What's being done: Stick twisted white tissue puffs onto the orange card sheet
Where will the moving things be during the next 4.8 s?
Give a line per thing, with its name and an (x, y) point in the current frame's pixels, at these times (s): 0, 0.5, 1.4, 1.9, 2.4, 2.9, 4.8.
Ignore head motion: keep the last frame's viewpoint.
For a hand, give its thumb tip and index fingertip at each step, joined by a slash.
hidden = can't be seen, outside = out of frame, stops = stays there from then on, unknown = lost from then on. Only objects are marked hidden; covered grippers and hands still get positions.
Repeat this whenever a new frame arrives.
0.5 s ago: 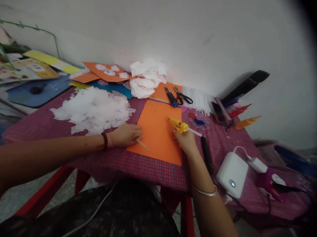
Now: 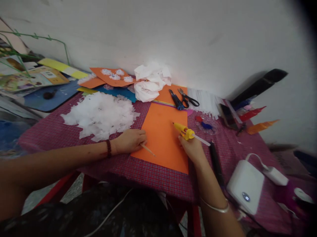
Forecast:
yellow hot glue gun: (184, 132) (193, 133) (190, 130) (190, 131) (190, 131) (191, 132) (266, 142)
pointed wooden stick: (147, 148) (146, 160) (143, 125) (140, 127) (136, 131) (137, 135) (139, 136)
left hand: (146, 140)/(142, 143) (139, 150)/(148, 148) (146, 130)/(144, 137) (142, 130)/(146, 134) (142, 137)/(133, 138) (142, 139)/(133, 139) (144, 140)/(134, 142)
right hand: (180, 135)/(181, 132) (183, 137)/(186, 138) (180, 132)/(185, 135) (181, 133)/(186, 136) (181, 133)/(185, 136) (182, 135)/(185, 135) (255, 146)/(262, 150)

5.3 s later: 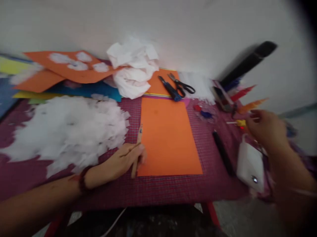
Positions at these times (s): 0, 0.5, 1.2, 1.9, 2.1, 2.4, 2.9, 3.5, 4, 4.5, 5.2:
pointed wooden stick: (137, 151) (148, 172) (176, 124) (177, 116) (182, 114) (187, 107) (174, 91) (171, 94) (170, 95) (169, 96) (174, 96)
small white tissue piece: hidden hidden hidden (132, 123) (156, 93) (154, 97) (153, 106) (153, 106) (154, 108) stops
left hand: (143, 147)/(140, 167) (154, 187)/(146, 211) (78, 183)/(82, 173) (127, 120)/(126, 125) (151, 96)/(152, 100) (151, 98)/(151, 101) (151, 106)/(150, 109) (151, 106)/(149, 111) (154, 107)/(151, 111) stops

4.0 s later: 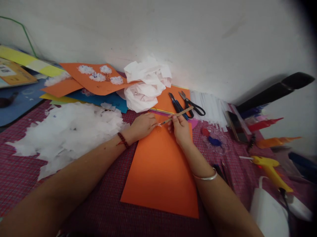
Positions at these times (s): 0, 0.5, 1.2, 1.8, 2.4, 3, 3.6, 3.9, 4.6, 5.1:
small white tissue piece: hidden hidden hidden hidden hidden hidden (127, 118) (145, 122) (159, 120) (153, 119)
left hand: (159, 124)/(155, 127) (159, 126)/(157, 128) (158, 125)/(157, 128) (157, 124)/(156, 127) (152, 120)/(157, 121) (124, 114)/(126, 118) (127, 117)/(128, 120) (140, 123)/(144, 125) (157, 121)/(158, 120) (152, 120)/(149, 119)

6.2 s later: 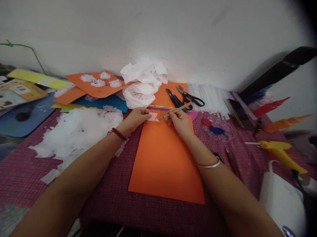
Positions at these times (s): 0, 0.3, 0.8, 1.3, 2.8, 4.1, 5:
pointed wooden stick: (176, 110) (177, 110) (175, 111) (186, 108) (178, 110) (181, 109) (176, 110)
small white tissue piece: (153, 117) (153, 117) (154, 117) (159, 121) (157, 111) (161, 119) (161, 119)
left hand: (151, 117)/(149, 117) (151, 117)/(149, 117) (151, 117)/(150, 118) (160, 120)/(156, 117) (158, 112)/(156, 114) (156, 121)/(157, 125) (157, 119)/(158, 123)
right hand: (169, 111)/(169, 114) (171, 110)/(171, 113) (168, 111)/(169, 114) (179, 107)/(178, 110) (172, 109)/(172, 113) (174, 110)/(174, 112) (167, 111)/(168, 114)

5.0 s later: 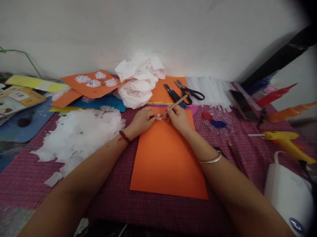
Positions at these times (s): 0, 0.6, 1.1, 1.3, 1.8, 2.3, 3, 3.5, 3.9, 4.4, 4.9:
small white tissue piece: hidden hidden hidden hidden hidden hidden hidden hidden (128, 112) (145, 130) hidden
flat white tissue scrap: hidden hidden hidden hidden hidden hidden hidden hidden (127, 114) (148, 128) (150, 139)
left hand: (155, 116)/(157, 121) (155, 116)/(155, 120) (155, 116)/(156, 119) (155, 116)/(156, 119) (154, 116)/(158, 117) (154, 115)/(157, 115) (124, 121)/(122, 121) (127, 117)/(123, 119) (126, 108)/(124, 112) (146, 126)/(148, 124) (141, 147)/(151, 147)

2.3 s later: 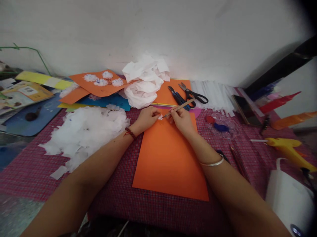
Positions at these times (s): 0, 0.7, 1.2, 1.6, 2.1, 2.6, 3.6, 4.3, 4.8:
pointed wooden stick: (178, 108) (181, 108) (181, 108) (180, 108) (180, 108) (182, 106) (181, 106) (185, 107) (182, 107)
small white tissue piece: hidden hidden hidden (133, 111) (148, 130) hidden hidden (170, 120) (160, 119)
flat white tissue scrap: hidden hidden hidden (132, 113) (151, 128) (153, 139) (148, 138) stops
left hand: (157, 116)/(160, 116) (128, 120)/(126, 120) (132, 117)/(127, 118) (132, 108)/(130, 111) (149, 126)/(152, 125) (144, 147)/(153, 147) (142, 142)/(141, 145) (167, 119)/(163, 123) (154, 121)/(152, 122)
right hand: (169, 109)/(170, 111) (172, 108)/(172, 111) (172, 108)/(173, 111) (172, 108)/(173, 111) (172, 108)/(172, 111) (171, 108)/(172, 111) (171, 108)/(172, 111) (178, 106)/(178, 109) (175, 107)/(175, 110)

